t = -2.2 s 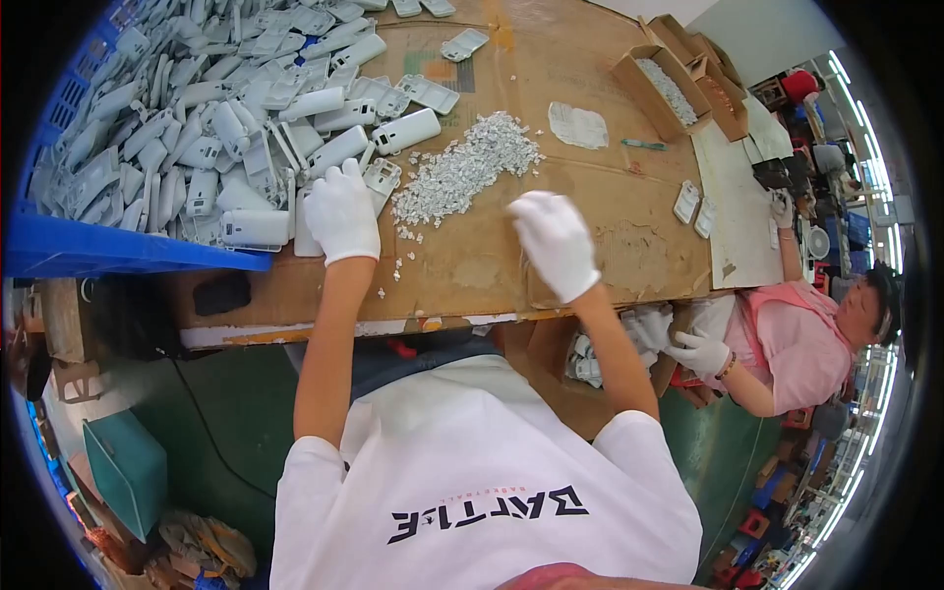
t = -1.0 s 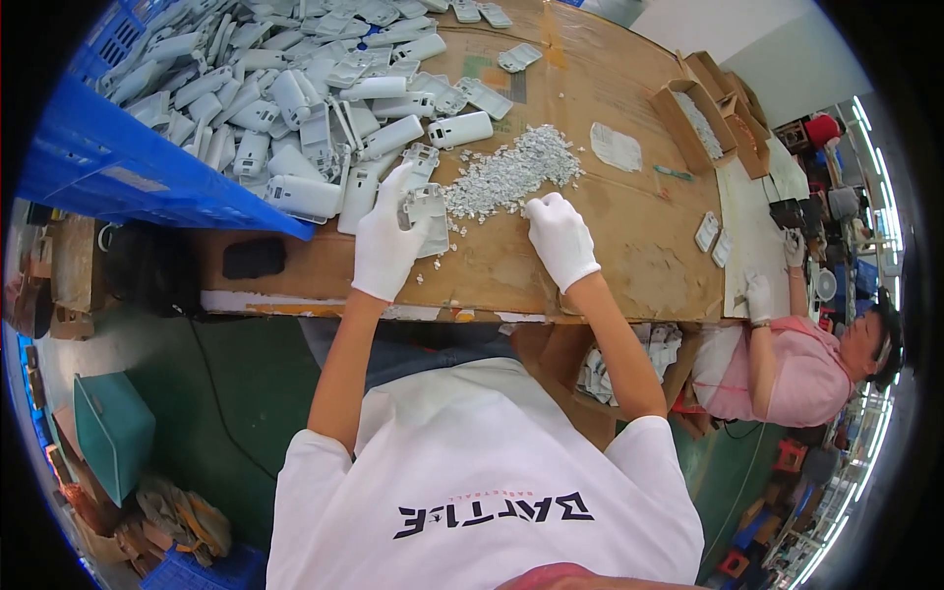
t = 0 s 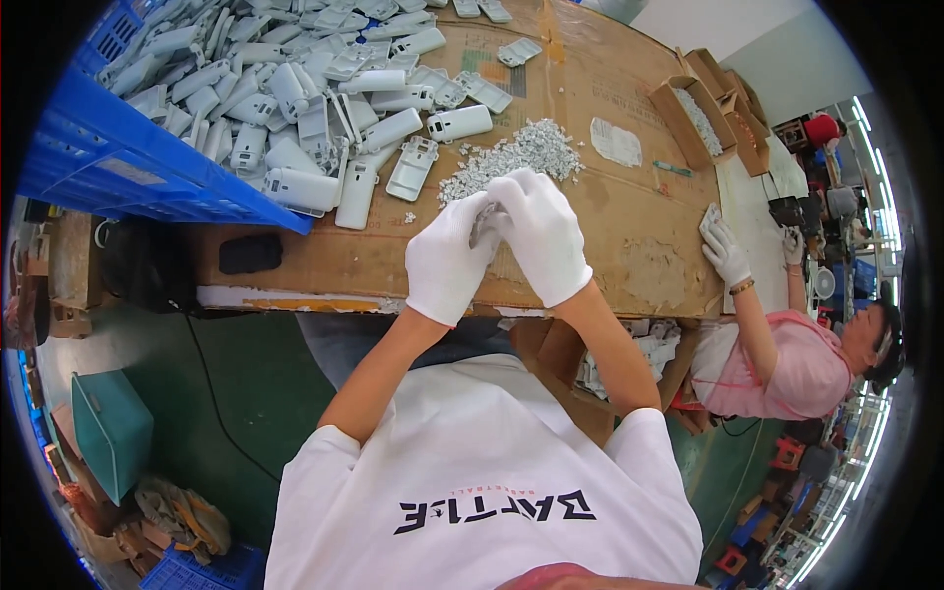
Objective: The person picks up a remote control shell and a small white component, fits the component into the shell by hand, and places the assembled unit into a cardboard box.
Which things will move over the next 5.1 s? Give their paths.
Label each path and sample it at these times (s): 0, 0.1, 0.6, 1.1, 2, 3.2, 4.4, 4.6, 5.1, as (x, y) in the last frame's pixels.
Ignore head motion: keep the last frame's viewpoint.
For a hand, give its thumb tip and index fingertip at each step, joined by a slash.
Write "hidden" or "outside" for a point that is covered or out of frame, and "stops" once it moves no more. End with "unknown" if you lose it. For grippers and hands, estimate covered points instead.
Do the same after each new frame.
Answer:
white remote control shell: (485, 229) (483, 224) (491, 225) (492, 229) (528, 224) (719, 223) stops
white remote control shell: (411, 168) (411, 168) (411, 168) (411, 168) (411, 168) (416, 161) (501, 228) (506, 228) (522, 217)
left hand: (491, 232)/(488, 193) (487, 230)/(489, 195) (485, 218)/(479, 189) (489, 222)/(489, 211) (512, 220)/(510, 198) (416, 170)/(406, 149) (487, 217)/(490, 201) (488, 218)/(494, 204) (506, 213)/(503, 203)
right hand: (496, 216)/(489, 198) (502, 203)/(504, 182) (493, 214)/(492, 209) (501, 228)/(502, 221) (521, 235)/(523, 214) (531, 221)/(519, 211) (505, 218)/(502, 193) (508, 217)/(508, 203) (524, 221)/(524, 194)

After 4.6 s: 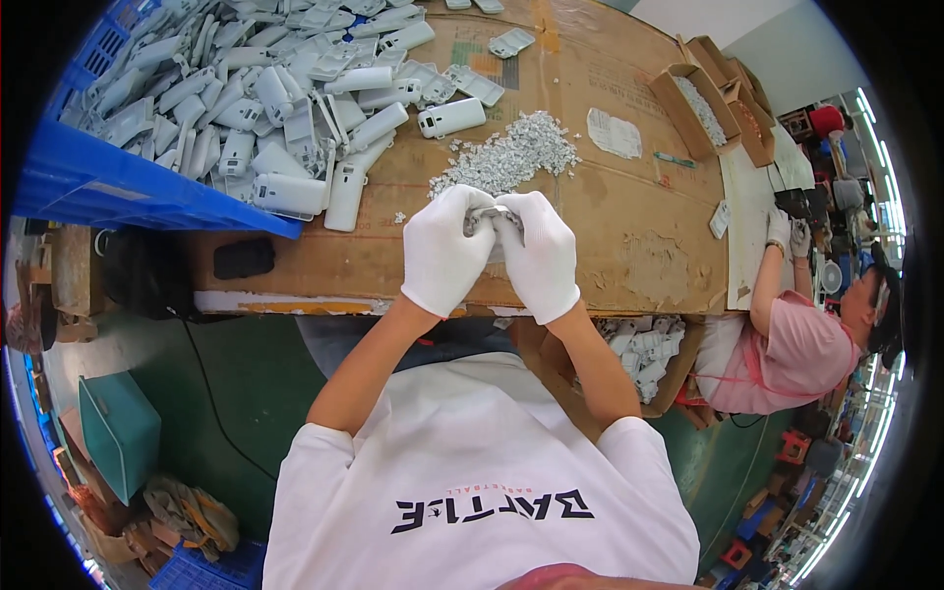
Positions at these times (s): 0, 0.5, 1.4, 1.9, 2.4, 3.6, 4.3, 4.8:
white remote control shell: (494, 229) (508, 218) (514, 229) (684, 215) (723, 209) hidden hidden hidden
white remote control shell: (376, 127) (376, 127) (376, 127) (376, 127) (376, 127) (476, 178) (506, 218) (499, 229)
left hand: (480, 217)/(485, 202) (497, 212)/(493, 201) (493, 235)/(511, 191) (407, 181)/(398, 146) (367, 206)/(350, 185) (464, 181)/(453, 176) (509, 227)/(502, 195) (502, 229)/(503, 201)
right hand: (500, 215)/(499, 201) (516, 220)/(514, 192) (518, 259)/(546, 229) (671, 224)/(682, 228) (611, 206)/(611, 217) (485, 208)/(490, 196) (509, 208)/(513, 196) (506, 211)/(509, 193)

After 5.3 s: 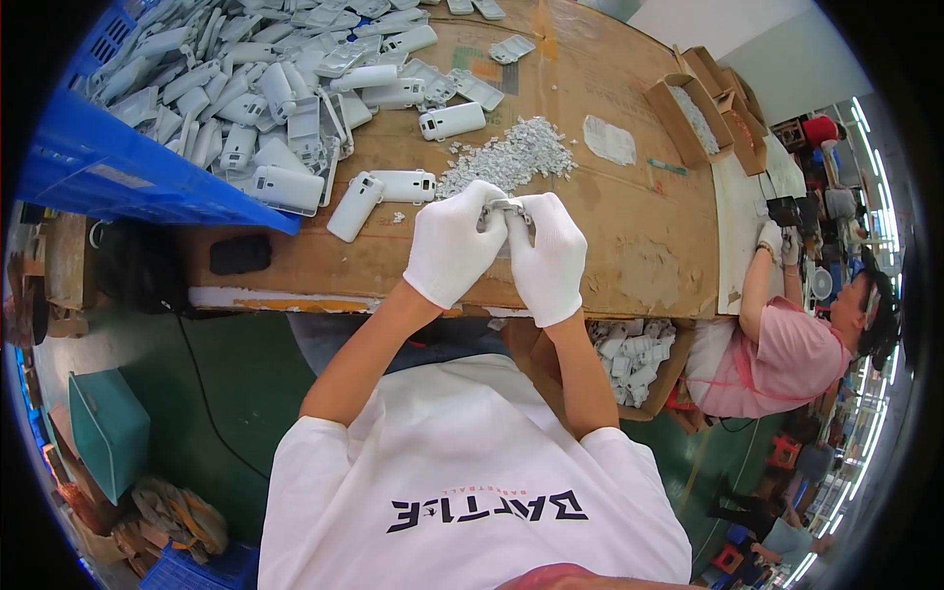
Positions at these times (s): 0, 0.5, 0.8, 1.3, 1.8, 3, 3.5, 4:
white remote control shell: (504, 220) (516, 214) (515, 220) (532, 241) (535, 242) (718, 231) stops
white remote control shell: (354, 206) (354, 206) (354, 206) (354, 206) (354, 206) (348, 196) (391, 231) (444, 248)
left hand: (496, 211)/(500, 197) (500, 202)/(497, 193) (492, 202)/(490, 194) (513, 239)/(520, 220) (513, 246)/(523, 232) (369, 187)/(351, 186) (379, 235)/(374, 184) (435, 257)/(435, 199)
right hand: (512, 216)/(513, 208) (526, 223)/(525, 189) (496, 251)/(535, 219) (502, 262)/(526, 245) (501, 263)/(530, 237) (640, 197)/(646, 188) (507, 204)/(514, 203) (526, 202)/(527, 196)

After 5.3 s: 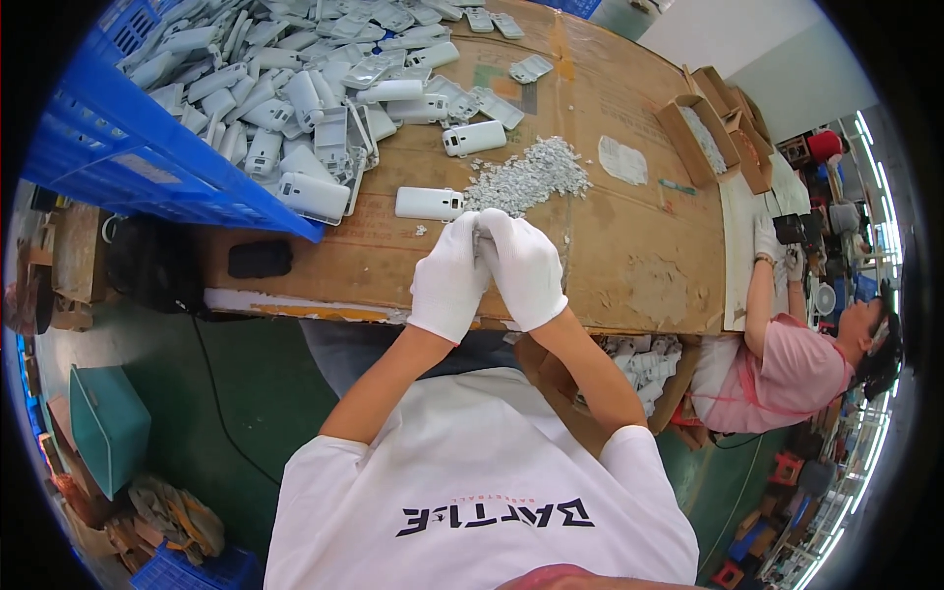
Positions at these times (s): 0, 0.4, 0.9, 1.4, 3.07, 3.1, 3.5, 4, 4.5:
white remote control shell: (482, 251) (494, 250) (487, 250) (490, 265) (507, 270) (507, 270) (515, 271) stops
left hand: (479, 246)/(476, 217) (488, 265)/(490, 227) (487, 257)/(488, 219) (486, 259)/(487, 242) (494, 265)/(501, 250) (494, 265)/(500, 251) (496, 265)/(497, 254) (497, 277)/(512, 241) (494, 277)/(516, 242)
right hand: (482, 241)/(483, 228) (496, 236)/(506, 204) (494, 240)/(490, 221) (501, 262)/(492, 242) (497, 280)/(499, 249) (496, 280)/(499, 249) (501, 282)/(506, 251) (510, 271)/(507, 252) (509, 266)/(497, 258)

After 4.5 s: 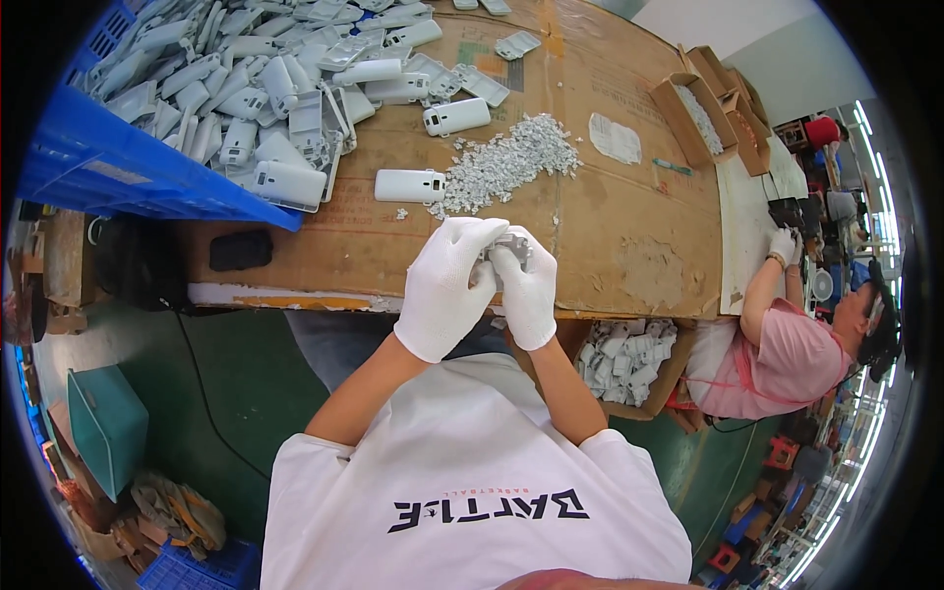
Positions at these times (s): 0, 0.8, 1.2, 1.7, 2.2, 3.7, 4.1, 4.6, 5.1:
white remote control shell: (503, 254) (518, 255) (519, 263) (521, 269) (520, 266) (720, 240) stops
white remote control shell: (410, 186) (410, 186) (410, 186) (410, 186) (410, 186) (413, 180) (401, 177) (438, 228) (475, 236)
left hand: (479, 262)/(501, 225) (491, 267)/(510, 231) (490, 270)/(514, 238) (496, 276)/(517, 247) (502, 279)/(516, 244) (406, 203)/(411, 170) (388, 182)/(398, 143) (435, 225)/(430, 177) (467, 233)/(467, 188)
right hand: (495, 250)/(483, 241) (503, 252)/(493, 252) (501, 251)/(495, 252) (506, 259)/(502, 256) (504, 257)/(500, 259) (698, 215)/(714, 217) (506, 210)/(510, 204) (514, 210)/(513, 208) (492, 216)/(488, 203)

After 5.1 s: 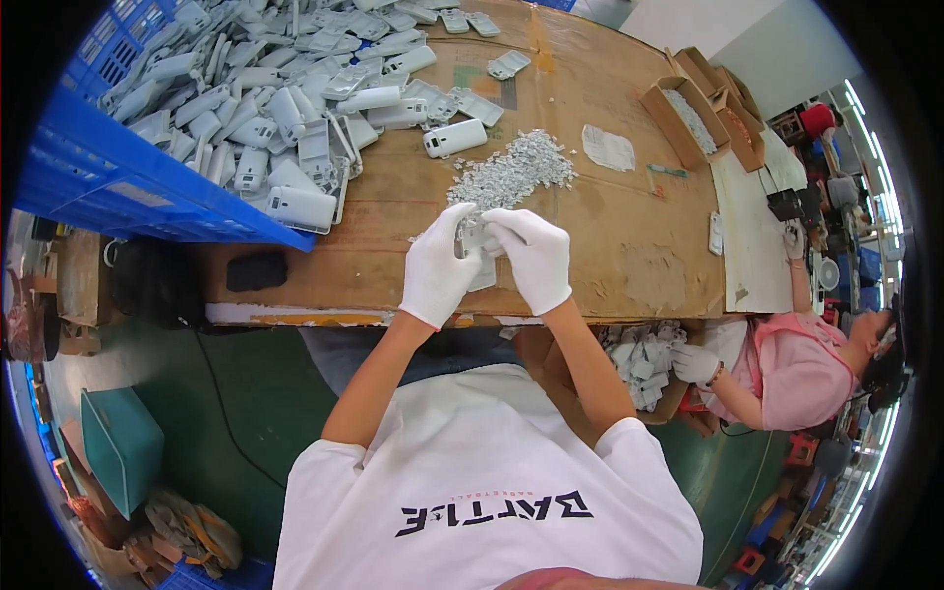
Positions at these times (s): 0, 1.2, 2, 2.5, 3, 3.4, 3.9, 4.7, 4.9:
white remote control shell: (478, 249) (483, 245) (490, 230) (507, 247) (523, 251) (525, 248) (549, 237) (709, 226) (709, 226)
white remote control shell: (454, 137) (454, 137) (454, 137) (454, 137) (454, 137) (454, 137) (454, 137) (438, 117) (423, 120)
left hand: (471, 247)/(469, 205) (478, 239)/(480, 222) (474, 221)/(470, 209) (492, 245)/(500, 223) (504, 259)/(517, 227) (509, 256)/(516, 224) (539, 248)/(542, 215) (454, 141)/(451, 131) (431, 153)/(432, 138)
right hand: (493, 230)/(489, 218) (492, 240)/(490, 215) (502, 240)/(510, 205) (493, 258)/(522, 244) (501, 268)/(510, 244) (499, 274)/(515, 242) (539, 261)/(551, 231) (593, 185)/(596, 171) (560, 180)/(559, 173)

